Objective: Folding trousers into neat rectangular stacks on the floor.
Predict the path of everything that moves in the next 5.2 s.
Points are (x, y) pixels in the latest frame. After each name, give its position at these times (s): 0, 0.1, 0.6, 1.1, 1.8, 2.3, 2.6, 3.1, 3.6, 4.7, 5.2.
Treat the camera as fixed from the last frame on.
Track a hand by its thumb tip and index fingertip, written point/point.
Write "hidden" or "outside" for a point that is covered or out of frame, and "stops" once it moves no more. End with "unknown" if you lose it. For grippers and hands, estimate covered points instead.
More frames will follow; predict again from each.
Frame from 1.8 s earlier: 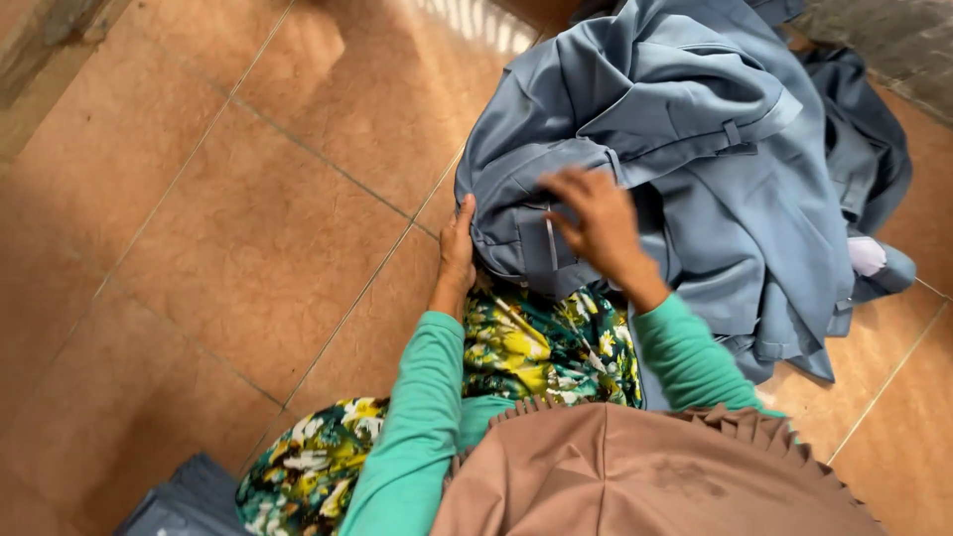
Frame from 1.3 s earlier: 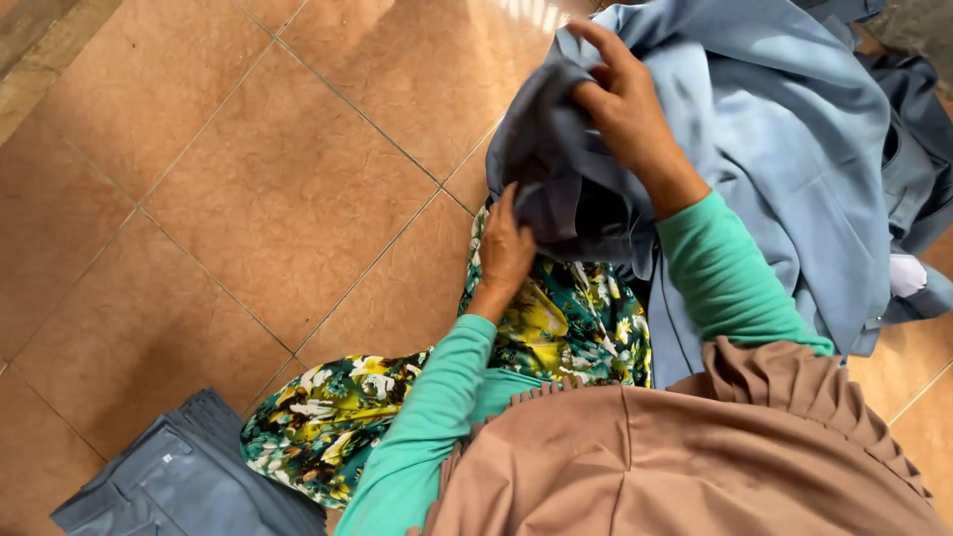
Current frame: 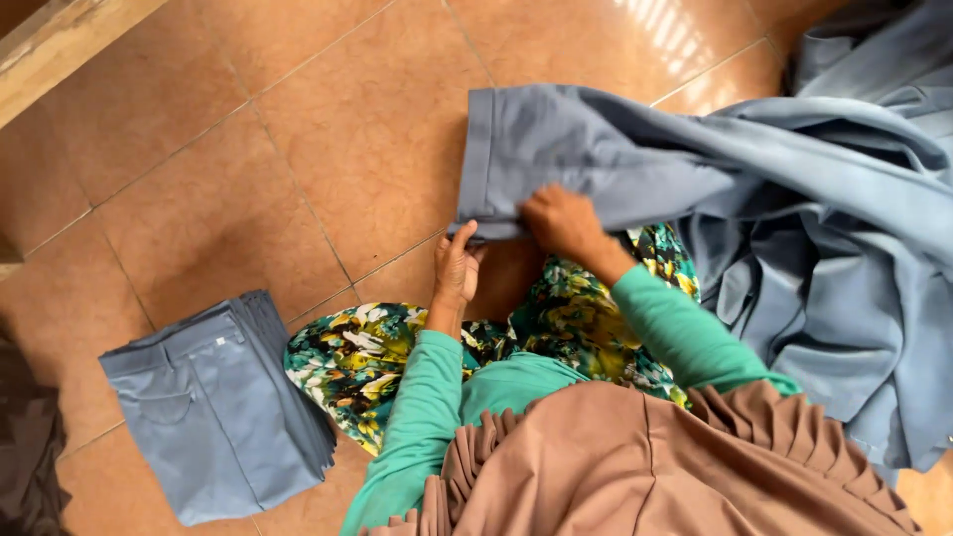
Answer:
blue-grey trousers: (715, 161) (702, 166) (694, 182) (539, 193) (519, 199) (527, 187) (518, 183) (352, 229) (369, 226) (380, 218) (381, 217)
left hand: (474, 221)/(464, 215) (474, 231)/(462, 228) (439, 200)/(405, 200) (206, 241)/(196, 256) (300, 272)/(304, 289) (419, 239)/(434, 253) (357, 208)/(366, 226) (158, 256)/(175, 282) (327, 268)/(282, 294) (381, 283)/(370, 271) (385, 264)/(383, 285)
right hand: (526, 212)/(535, 216) (519, 237)/(524, 243) (545, 213)/(540, 198) (540, 221)/(525, 200) (503, 258)/(503, 234) (513, 229)/(507, 218) (508, 226)/(499, 196) (505, 239)/(484, 223) (597, 180)/(604, 146) (597, 175)/(613, 146) (568, 173)/(584, 162)

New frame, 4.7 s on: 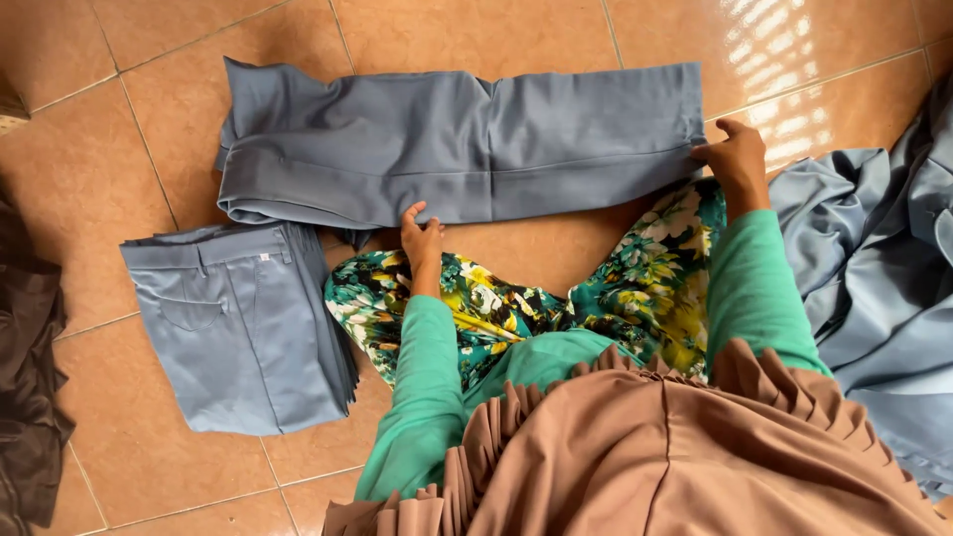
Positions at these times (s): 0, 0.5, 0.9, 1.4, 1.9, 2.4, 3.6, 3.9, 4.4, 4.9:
blue-grey trousers: (447, 149) (447, 148) (460, 138) (472, 127) (461, 120) (424, 122) (427, 130) (431, 130) (518, 138) (495, 128)
left hand: (435, 220)/(424, 205) (438, 201)/(427, 222) (432, 197)/(442, 211) (422, 179)/(415, 197) (356, 115)/(361, 118) (344, 187)/(351, 199) (370, 190)/(378, 201) (384, 196)/(387, 215) (560, 182)/(556, 154) (557, 167)/(561, 159)
right hand: (695, 151)/(720, 122) (666, 142)/(684, 134) (723, 94)/(763, 37) (744, 81)/(776, 11) (704, 87)/(733, 29) (640, 140)/(653, 98) (625, 158)/(664, 146) (634, 138)/(647, 123) (864, 14)/outside (641, 42)/outside

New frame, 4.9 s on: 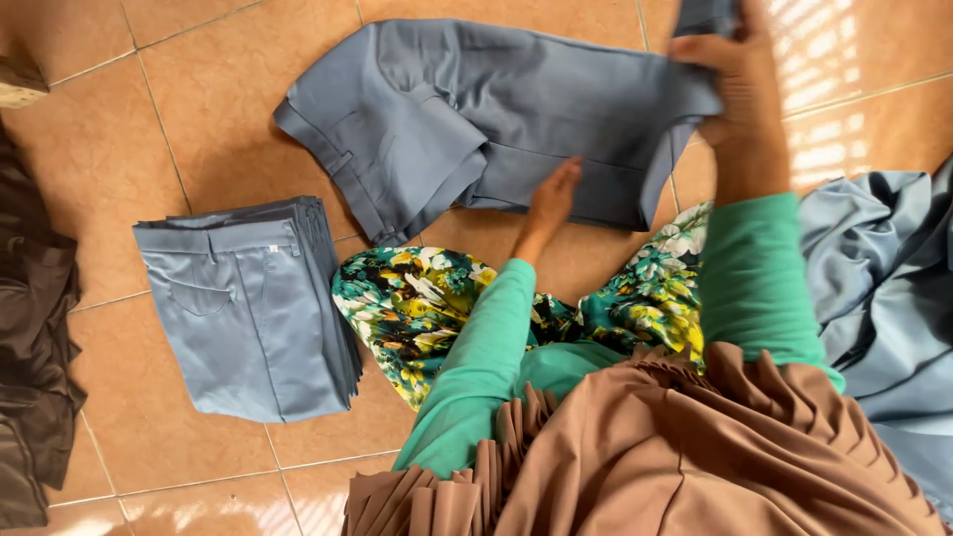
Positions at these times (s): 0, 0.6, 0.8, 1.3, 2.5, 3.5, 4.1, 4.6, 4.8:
blue-grey trousers: (514, 127) (487, 124) (489, 126) (562, 106) (545, 111) (534, 115) (626, 108) (548, 114) (546, 129)
left hand: (575, 168)/(580, 159) (471, 150)/(472, 179) (477, 157)/(482, 170) (407, 182)/(415, 213) (353, 211)/(352, 193) (528, 188)/(526, 150) (597, 149)/(591, 134) (471, 176)/(478, 201) (456, 204)/(420, 204)
right hand: (672, 50)/outside (631, 155)/(666, 137) (654, 136)/(666, 109) (652, 133)/(663, 104) (571, 163)/(564, 158) (735, 115)/(737, 116) outside/(879, 19) (569, 216)/(579, 162) (601, 249)/(577, 197)

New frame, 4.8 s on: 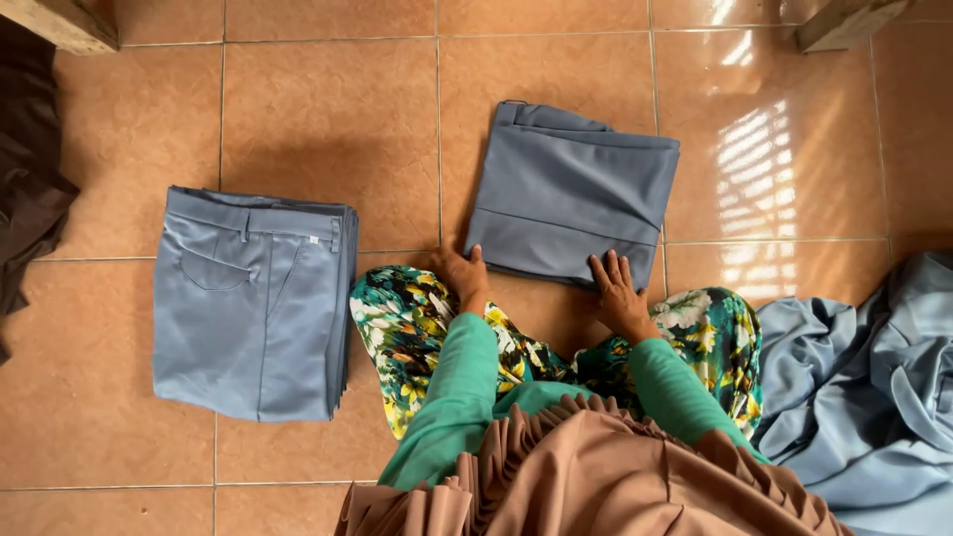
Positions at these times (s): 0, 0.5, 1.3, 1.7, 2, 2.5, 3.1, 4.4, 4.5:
blue-grey trousers: (573, 197) (569, 215) (555, 189) (554, 186) (551, 183) (553, 189) (535, 233) (238, 304) (457, 232)
left hand: (475, 243)/(442, 235) (512, 254)/(506, 253) (487, 200)/(477, 185) (464, 240)/(456, 249) (442, 226)/(441, 239) (454, 235)/(427, 248) (513, 276)/(483, 264) (252, 358)/(194, 366) (270, 297)/(225, 279)
right hand: (602, 306)/(590, 256) (612, 316)/(620, 257) (596, 295)/(614, 274) (603, 287)/(604, 283) (617, 282)/(615, 282) (603, 283)/(611, 284) (604, 269)/(598, 283) (346, 223)/(347, 176) (324, 227)/(301, 186)

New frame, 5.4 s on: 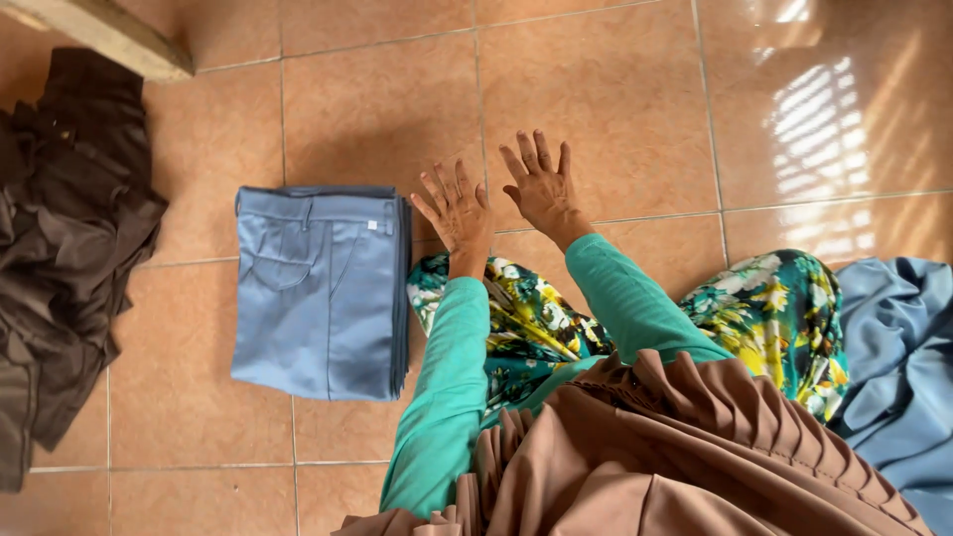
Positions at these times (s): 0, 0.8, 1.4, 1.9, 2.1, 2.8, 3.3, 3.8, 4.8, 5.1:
blue-grey trousers: hidden outside outside outside outside (833, 239) (794, 228) (756, 241) (562, 175) (556, 167)
left hand: (479, 185)/(457, 161) (868, 261)/(879, 225) (837, 200)/(817, 193) (750, 150)/(752, 133) (852, 269)/(838, 219) (567, 205)/(543, 196) (582, 223)/(554, 230) (526, 194)/(546, 195) (372, 142)/(323, 154) (563, 202)/(579, 254)
right hand: (505, 191)/(502, 148) (942, 306)/outside (872, 268)/(874, 234) outside outside (647, 165)/(645, 132) (672, 182)/(689, 164) (595, 269)/(595, 254) (611, 241)/(600, 233) (618, 226)/(609, 212)

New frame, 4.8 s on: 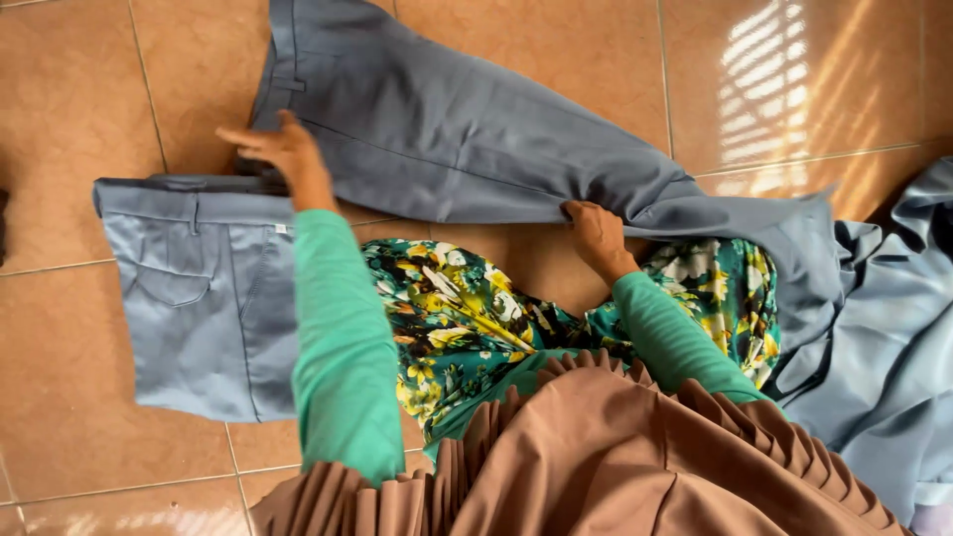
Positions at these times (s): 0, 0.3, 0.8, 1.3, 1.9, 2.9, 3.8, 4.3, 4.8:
blue-grey trousers: (521, 156) (513, 143) (481, 119) (533, 59) (498, 59) (480, 111) (525, 109) (672, 113) (603, 100)
left hand: (286, 110)/(222, 129) (524, 189)/(542, 241) (393, 108)/(391, 118) (289, 89)/(296, 80) (282, 57)/(285, 49) (472, 194)/(472, 173) (494, 196)/(499, 172) (591, 176)/(592, 171) (574, 166)/(561, 132)
right hand: (574, 220)/(562, 210) (582, 206)/(572, 190) (671, 218)/(674, 207) (746, 148)/(732, 151) (816, 84)/(806, 64) (684, 116)/(692, 112) (750, 144)/(764, 147) (937, 64)/outside (726, 159)/(752, 140)

